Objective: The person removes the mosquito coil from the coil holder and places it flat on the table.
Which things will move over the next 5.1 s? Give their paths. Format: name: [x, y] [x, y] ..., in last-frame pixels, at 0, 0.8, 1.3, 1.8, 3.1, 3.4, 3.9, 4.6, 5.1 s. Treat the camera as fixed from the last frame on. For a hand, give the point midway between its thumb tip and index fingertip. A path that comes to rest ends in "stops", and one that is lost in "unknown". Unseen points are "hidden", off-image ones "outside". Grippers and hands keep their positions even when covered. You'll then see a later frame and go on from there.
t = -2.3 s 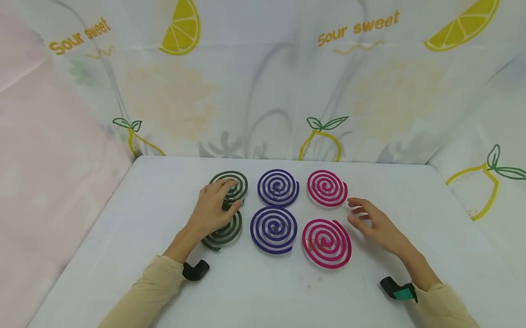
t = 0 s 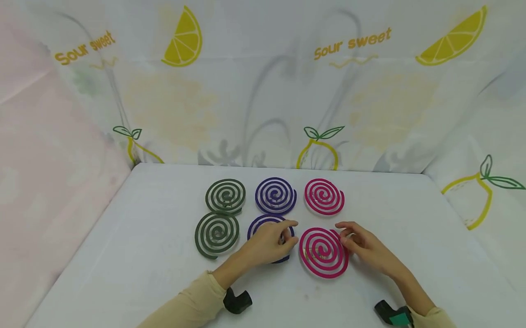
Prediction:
pink mosquito coil: [324, 252] [324, 252] [323, 255] [323, 253] [327, 248] [327, 245] [331, 236] [341, 206] [343, 204]
left hand: [294, 234] [297, 240] [299, 245] [300, 245] [303, 240] [303, 237] [305, 225] [318, 196] [323, 191]
right hand: [334, 235] [333, 236] [332, 238] [332, 238] [337, 233] [339, 231] [346, 224] [357, 201] [361, 202]

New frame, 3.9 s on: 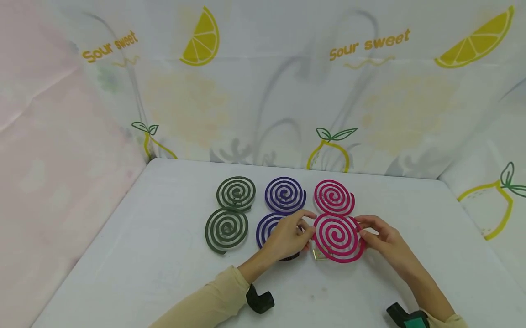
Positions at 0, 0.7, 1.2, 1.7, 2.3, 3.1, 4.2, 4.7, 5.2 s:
pink mosquito coil: [339, 238] [350, 208] [353, 206] [360, 209] [364, 210] [369, 212] [372, 219] [373, 222] [371, 225]
left hand: [314, 225] [328, 197] [333, 192] [336, 196] [339, 200] [343, 203] [347, 213] [347, 217] [346, 220]
right hand: [355, 227] [368, 204] [372, 204] [377, 206] [380, 207] [384, 206] [388, 210] [388, 213] [386, 216]

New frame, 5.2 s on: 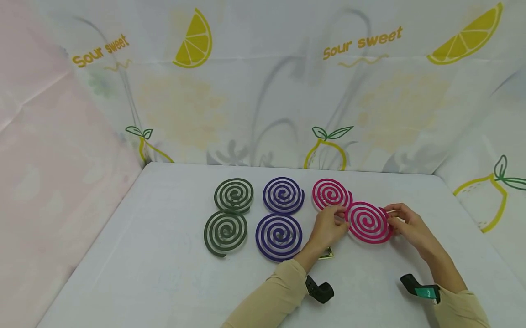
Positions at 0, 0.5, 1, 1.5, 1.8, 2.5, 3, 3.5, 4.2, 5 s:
pink mosquito coil: [370, 222] [371, 228] [368, 232] stops
left hand: [345, 218] [346, 223] [345, 227] [344, 229] [344, 228] [344, 228] [346, 228] [347, 228] [337, 208] [323, 196]
right hand: [383, 213] [384, 219] [380, 226] [379, 227] [380, 227] [380, 227] [380, 228] [380, 225] [383, 214] [371, 209]

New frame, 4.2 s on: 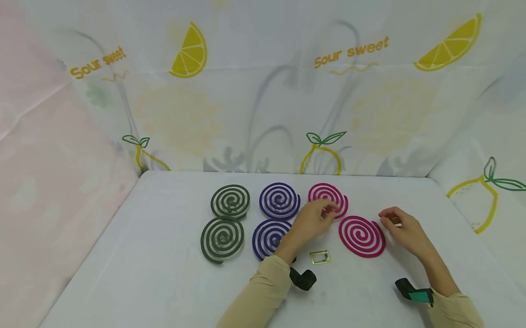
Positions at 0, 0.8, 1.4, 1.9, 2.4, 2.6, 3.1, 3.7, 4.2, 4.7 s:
left hand: [332, 212] [319, 200] [311, 197] stops
right hand: [377, 217] [366, 211] [357, 206] [353, 202] [351, 201] [349, 200] [347, 202] stops

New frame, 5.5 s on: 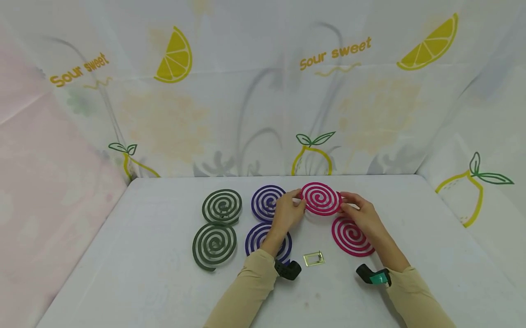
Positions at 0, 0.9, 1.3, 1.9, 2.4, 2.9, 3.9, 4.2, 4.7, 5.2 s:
pink mosquito coil: [321, 199] [325, 199] [328, 201] [330, 204] [331, 206] [335, 207] [340, 213] [342, 215] [343, 218] [347, 222]
left hand: [300, 195] [301, 194] [303, 196] [306, 199] [308, 201] [311, 203] [317, 208] [318, 210] [320, 212] [324, 217]
right hand: [338, 199] [342, 198] [346, 199] [349, 202] [349, 203] [352, 203] [356, 207] [358, 209] [358, 211] [361, 214]

